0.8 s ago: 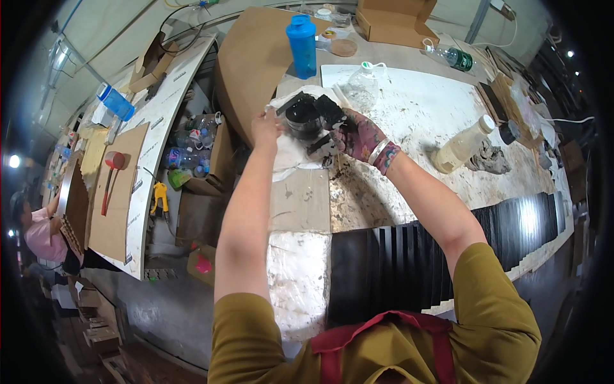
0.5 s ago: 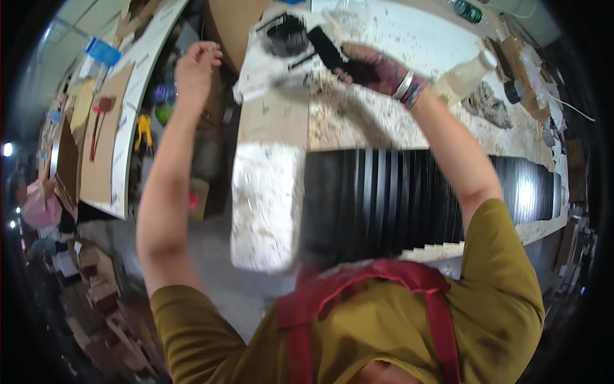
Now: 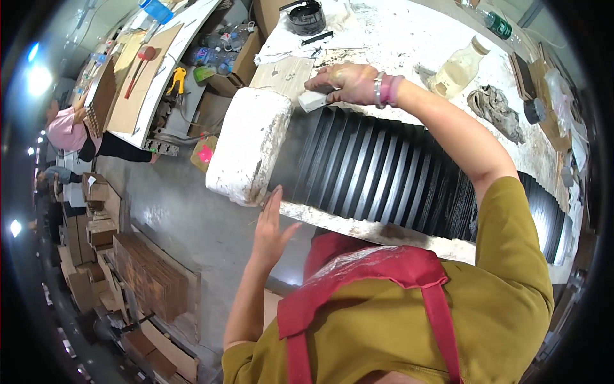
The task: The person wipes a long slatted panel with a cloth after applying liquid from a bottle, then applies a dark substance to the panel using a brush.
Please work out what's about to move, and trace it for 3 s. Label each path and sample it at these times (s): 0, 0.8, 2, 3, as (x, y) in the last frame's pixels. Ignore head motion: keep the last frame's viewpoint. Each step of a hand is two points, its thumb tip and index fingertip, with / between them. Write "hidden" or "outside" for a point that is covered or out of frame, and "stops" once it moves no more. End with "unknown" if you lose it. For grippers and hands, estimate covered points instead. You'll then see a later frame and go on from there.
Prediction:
black and white sponge applicator: (313, 100) (364, 170) (322, 208) (377, 143)
left hand: (295, 221)/(280, 190) (303, 210)/(289, 190) stops
right hand: (330, 101)/(312, 85) (376, 155)/(351, 153) (330, 194)/(305, 199) (389, 131)/(369, 121)

